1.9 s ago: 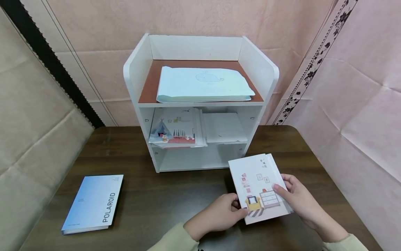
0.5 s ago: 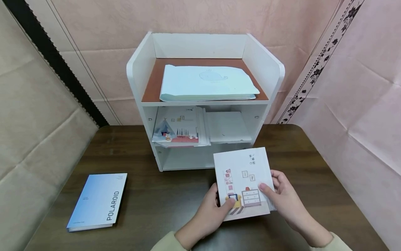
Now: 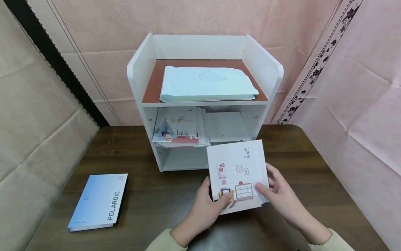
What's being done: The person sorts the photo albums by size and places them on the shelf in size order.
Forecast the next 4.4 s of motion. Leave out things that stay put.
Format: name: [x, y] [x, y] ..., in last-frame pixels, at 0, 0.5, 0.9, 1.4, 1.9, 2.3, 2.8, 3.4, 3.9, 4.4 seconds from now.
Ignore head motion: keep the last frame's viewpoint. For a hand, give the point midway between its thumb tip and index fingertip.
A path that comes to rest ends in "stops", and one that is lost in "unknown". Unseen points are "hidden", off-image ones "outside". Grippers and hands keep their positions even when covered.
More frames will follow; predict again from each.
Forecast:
white photo album with furniture illustration: [237, 176] [232, 168] [230, 158] [225, 155] [224, 148] [226, 142] [227, 138] [226, 133] [223, 127] [222, 125]
left hand: [227, 185] [221, 177] [215, 167] [211, 163] [208, 153] [215, 152] [216, 153] [216, 148] [214, 139] [214, 143]
right hand: [256, 174] [251, 174] [248, 167] [243, 163] [239, 167] [244, 160] [245, 157] [245, 152] [242, 145] [241, 145]

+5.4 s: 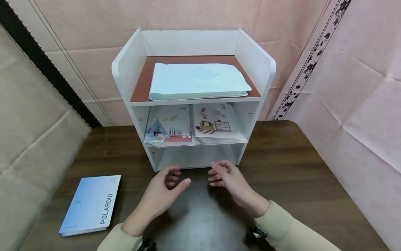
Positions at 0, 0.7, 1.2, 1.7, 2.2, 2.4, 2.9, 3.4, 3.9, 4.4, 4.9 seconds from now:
blue Polaroid photo album: [91, 204] [91, 204] [91, 204] [98, 201] [109, 205] [111, 205] [122, 207] [130, 209] [145, 209] [168, 206] [183, 196]
left hand: [184, 174] [142, 179] [109, 185] [92, 191] [98, 199] [101, 200] [109, 200] [119, 199] [134, 200] [151, 202] [164, 200]
right hand: [211, 165] [178, 180] [157, 190] [146, 193] [141, 198] [139, 203] [133, 207] [140, 207] [156, 201] [175, 195] [191, 186]

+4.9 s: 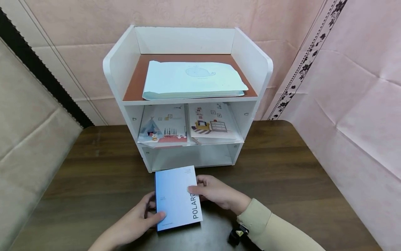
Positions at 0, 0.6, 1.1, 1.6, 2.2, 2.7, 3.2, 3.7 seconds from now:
blue Polaroid photo album: [178, 198] [186, 182] [178, 171] [175, 163] [171, 160] stops
left hand: [159, 202] [169, 187] [160, 176] [158, 170] stops
right hand: [186, 187] [193, 174] [185, 176] [181, 169] [177, 157] stops

